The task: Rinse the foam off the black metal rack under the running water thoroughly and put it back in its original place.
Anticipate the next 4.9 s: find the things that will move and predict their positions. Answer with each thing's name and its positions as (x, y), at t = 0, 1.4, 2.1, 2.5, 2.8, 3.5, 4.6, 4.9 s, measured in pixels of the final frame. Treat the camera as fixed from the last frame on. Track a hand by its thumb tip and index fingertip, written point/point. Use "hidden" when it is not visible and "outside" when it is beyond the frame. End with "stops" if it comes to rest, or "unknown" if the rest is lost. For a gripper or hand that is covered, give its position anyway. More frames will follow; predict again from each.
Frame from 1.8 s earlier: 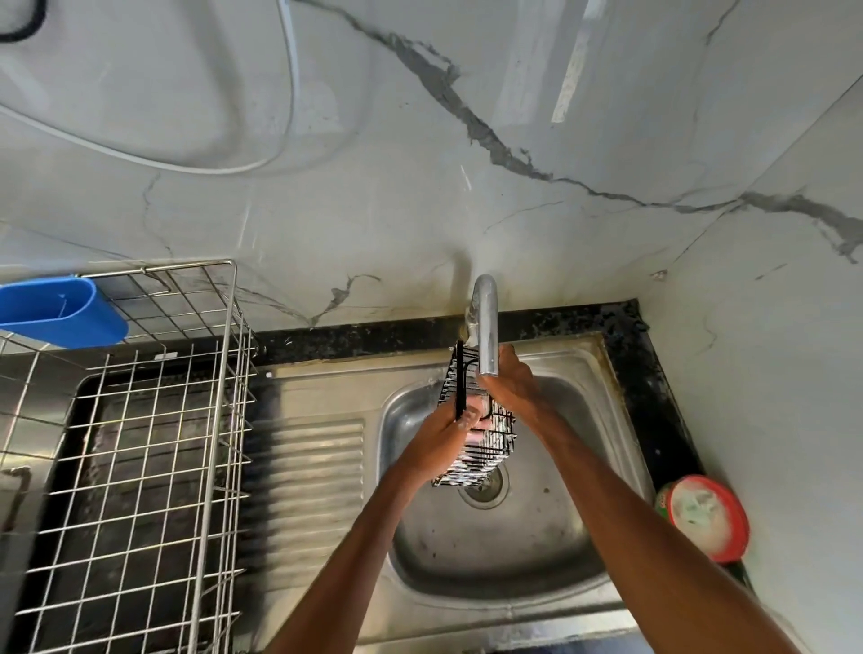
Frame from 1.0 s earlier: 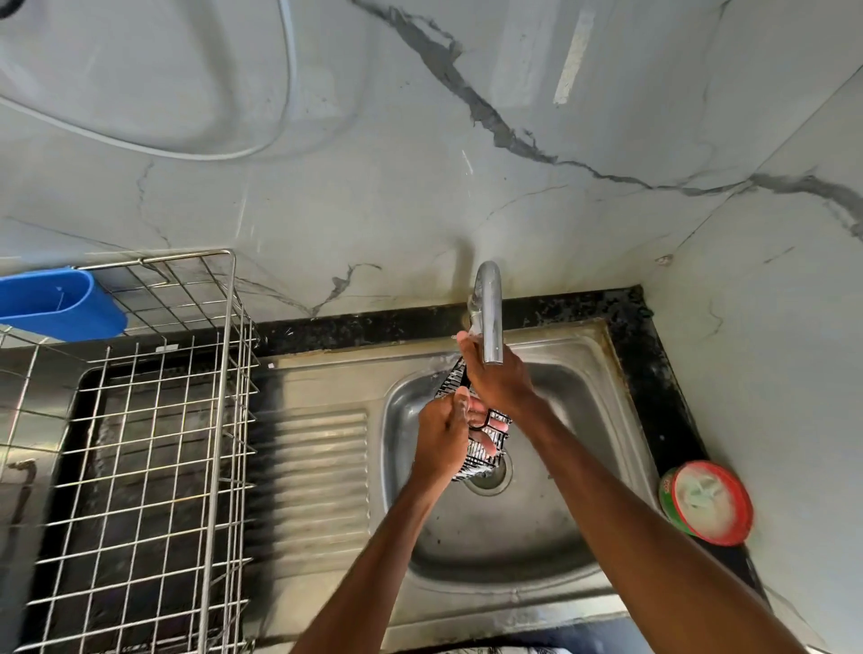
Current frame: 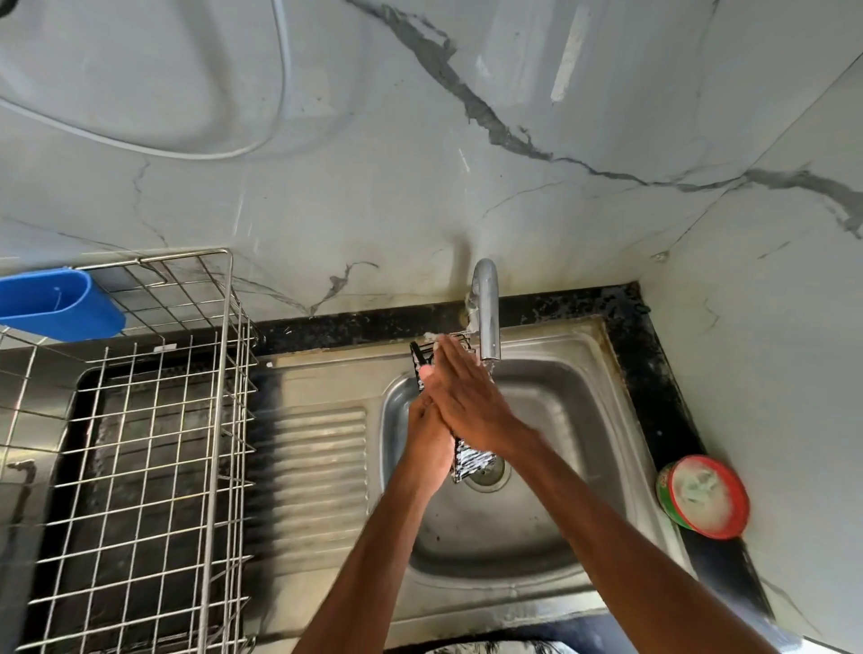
black wire rack basket: (454, 409) (440, 399) (489, 406) (502, 402) (513, 396) (495, 403) (475, 401) (465, 400)
left hand: (445, 381)/(462, 373) (443, 378)/(461, 370) (491, 365)/(500, 373) (498, 356)/(499, 364) (524, 363)/(506, 357) (469, 333)/(476, 362) (450, 367)/(469, 368) (426, 360)/(458, 373)
right hand: (430, 372)/(445, 342) (490, 454)/(484, 403) (508, 387)/(506, 391) (511, 386)/(518, 376) (510, 389)/(511, 365) (514, 388)/(517, 371) (502, 379)/(492, 365) (493, 378)/(483, 363)

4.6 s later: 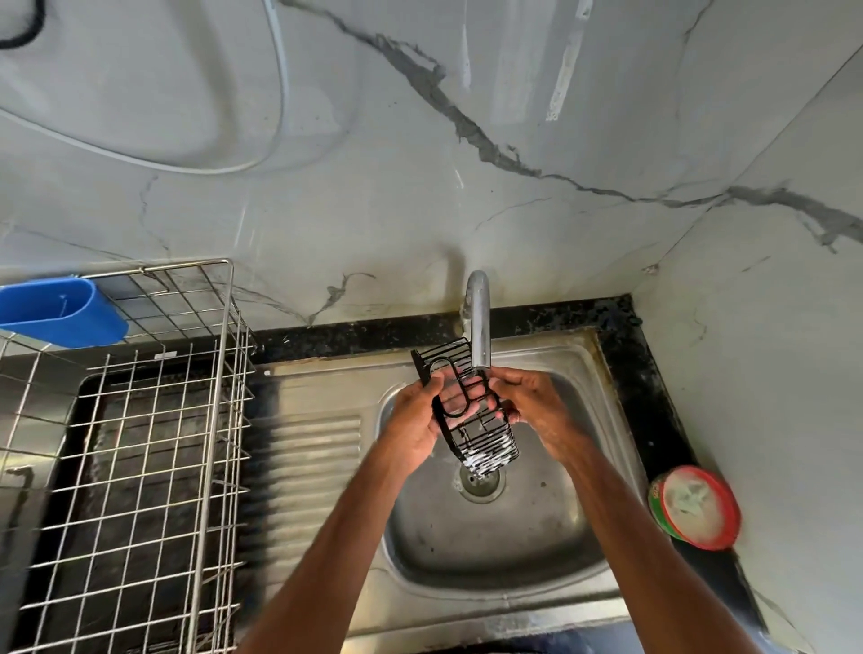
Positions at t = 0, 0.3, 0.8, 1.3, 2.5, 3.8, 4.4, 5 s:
black wire rack basket: (467, 409) (457, 408) (447, 405) (447, 407) (436, 402) (433, 396) (421, 391) (424, 386)
left hand: (442, 375)/(461, 376) (420, 368)/(451, 381) (409, 370)/(436, 392) (403, 369)/(425, 393) (385, 354)/(411, 359) (372, 371)/(392, 360) (363, 370)/(386, 351) (380, 376)/(392, 357)
right hand: (493, 388)/(484, 374) (484, 386)/(476, 371) (439, 385)/(456, 345) (446, 413)/(453, 377) (463, 398)/(467, 372) (479, 389)/(463, 394) (464, 379)/(452, 383) (434, 379)/(452, 343)

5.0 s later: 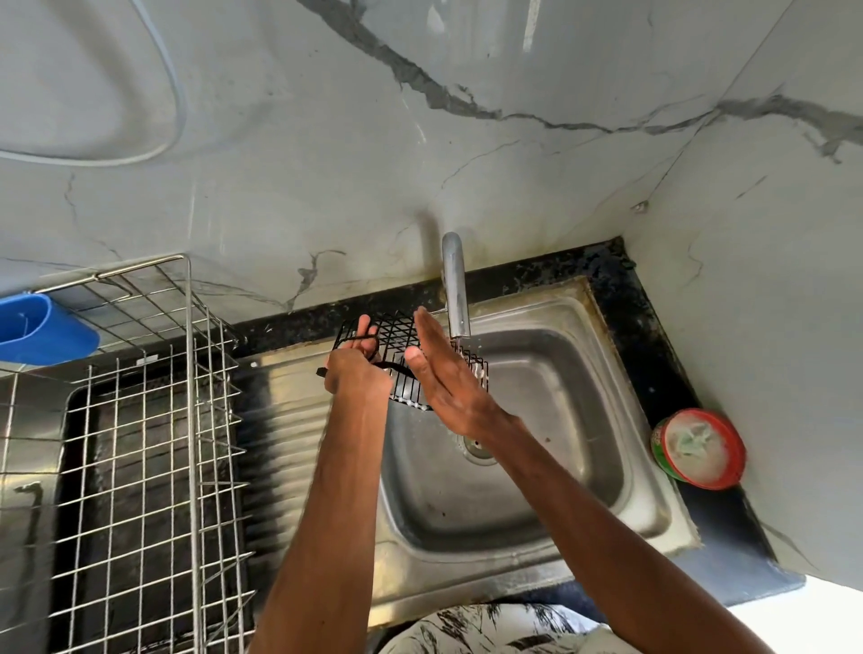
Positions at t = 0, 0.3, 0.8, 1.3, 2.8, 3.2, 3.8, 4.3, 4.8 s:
black wire rack basket: (409, 361) (411, 360) (412, 382) (411, 378) (422, 381) (416, 387) (407, 384) (413, 377) (420, 378)
left hand: (362, 356)/(371, 336) (365, 351)/(376, 325) (344, 353)/(372, 352) (337, 349)/(352, 363) (349, 350)/(364, 369) (344, 355)/(360, 375) (341, 351)/(359, 371) (341, 350)/(352, 365) (348, 352)/(359, 366)
right hand: (413, 354)/(430, 314) (439, 368)/(441, 325) (463, 356)/(445, 360) (452, 385)/(456, 356) (419, 408)/(428, 359) (472, 378)/(479, 361) (454, 374)/(453, 369) (475, 350)/(464, 341) (476, 363)/(460, 361)

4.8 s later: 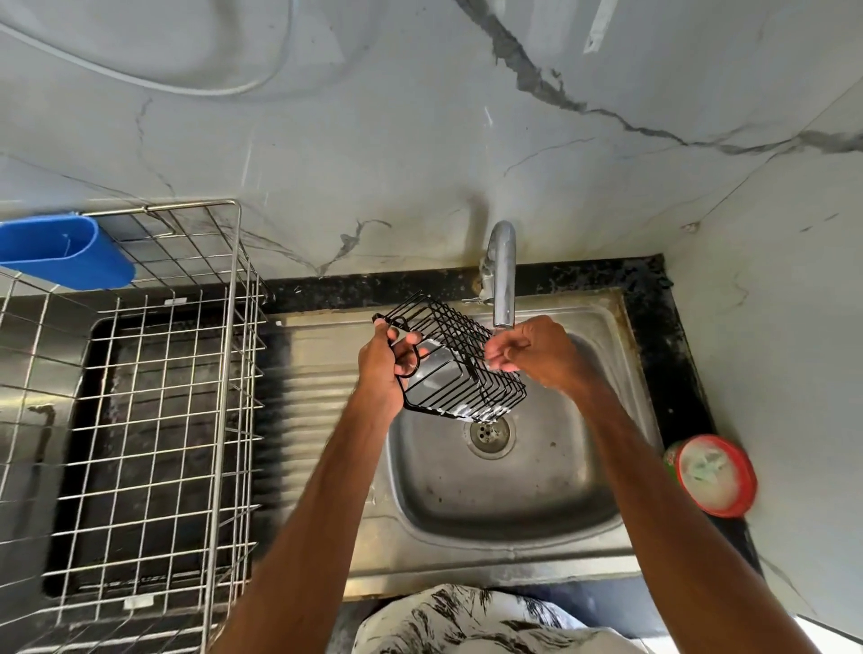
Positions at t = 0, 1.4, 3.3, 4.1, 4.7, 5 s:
black wire rack basket: (450, 361) (450, 368) (443, 354) (460, 370) (481, 386) (487, 383)
left hand: (382, 325)/(394, 339) (393, 320)/(402, 349) (394, 349)/(406, 337) (382, 330)/(394, 343) (427, 360)/(403, 363) (436, 378)/(411, 368)
right hand: (508, 356)/(492, 351) (437, 332)/(454, 297) (465, 346)/(469, 311) (517, 362)/(505, 368) (528, 388)/(552, 347) (537, 393)/(550, 344)

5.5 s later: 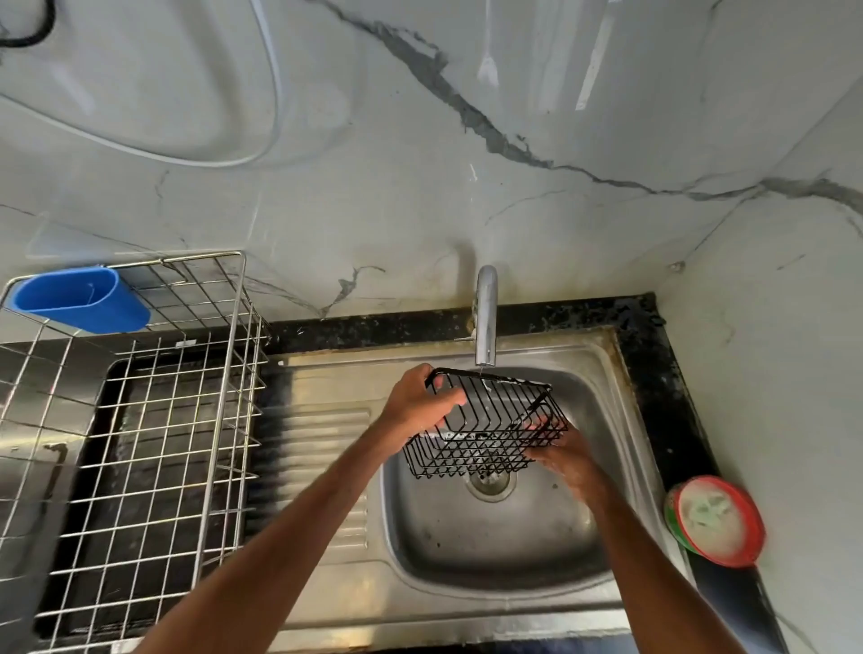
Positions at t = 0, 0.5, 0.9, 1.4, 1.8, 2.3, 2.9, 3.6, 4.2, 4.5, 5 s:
black wire rack basket: (483, 423) (492, 414) (495, 416) (482, 415) (488, 404) (483, 409) (474, 408) (473, 397) (471, 399) (464, 401) (460, 411)
left hand: (461, 400)/(443, 390) (462, 406)/(443, 370) (447, 437)/(439, 390) (454, 421)/(442, 406) (471, 395)/(448, 378) (467, 389)/(442, 380) (459, 391)/(436, 375) (450, 376)/(431, 374) (443, 368)/(428, 370) (434, 377)/(418, 380) (438, 395)/(416, 389)
right hand: (521, 460)/(531, 434) (522, 456)/(540, 428) (533, 451)/(550, 420) (493, 390)/(505, 356) (461, 410)/(464, 368) (459, 404)/(467, 365) (493, 382)/(499, 355) (462, 419)/(480, 374) (436, 402)/(458, 357) (441, 396)/(451, 355) (462, 376)/(478, 362)

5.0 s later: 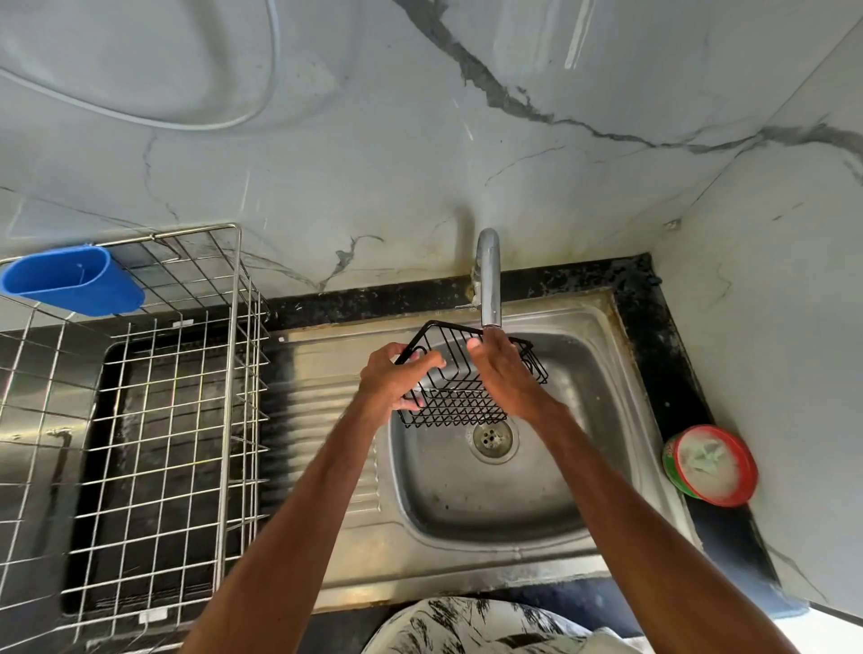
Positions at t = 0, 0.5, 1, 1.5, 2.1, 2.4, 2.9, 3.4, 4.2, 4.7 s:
black wire rack basket: (467, 375) (447, 377) (440, 377) (444, 383) (453, 382) (449, 386) (455, 388) (455, 398) (470, 376) (467, 367)
left hand: (444, 360)/(421, 356) (428, 365)/(407, 361) (419, 370)/(397, 372) (418, 379)/(398, 381) (419, 375)/(399, 384) (416, 382)/(399, 387) (423, 391)/(406, 391) (415, 406)/(401, 402) (439, 365)/(386, 390) (470, 351)/(410, 358)
right hand: (468, 340)/(481, 327) (481, 339)/(496, 326) (477, 326)/(483, 331) (479, 333)/(494, 321) (416, 348)/(441, 321) (438, 329)/(462, 321) (476, 346)/(497, 329) (480, 368)/(518, 339) (482, 350)/(526, 313) (465, 359)/(522, 305)

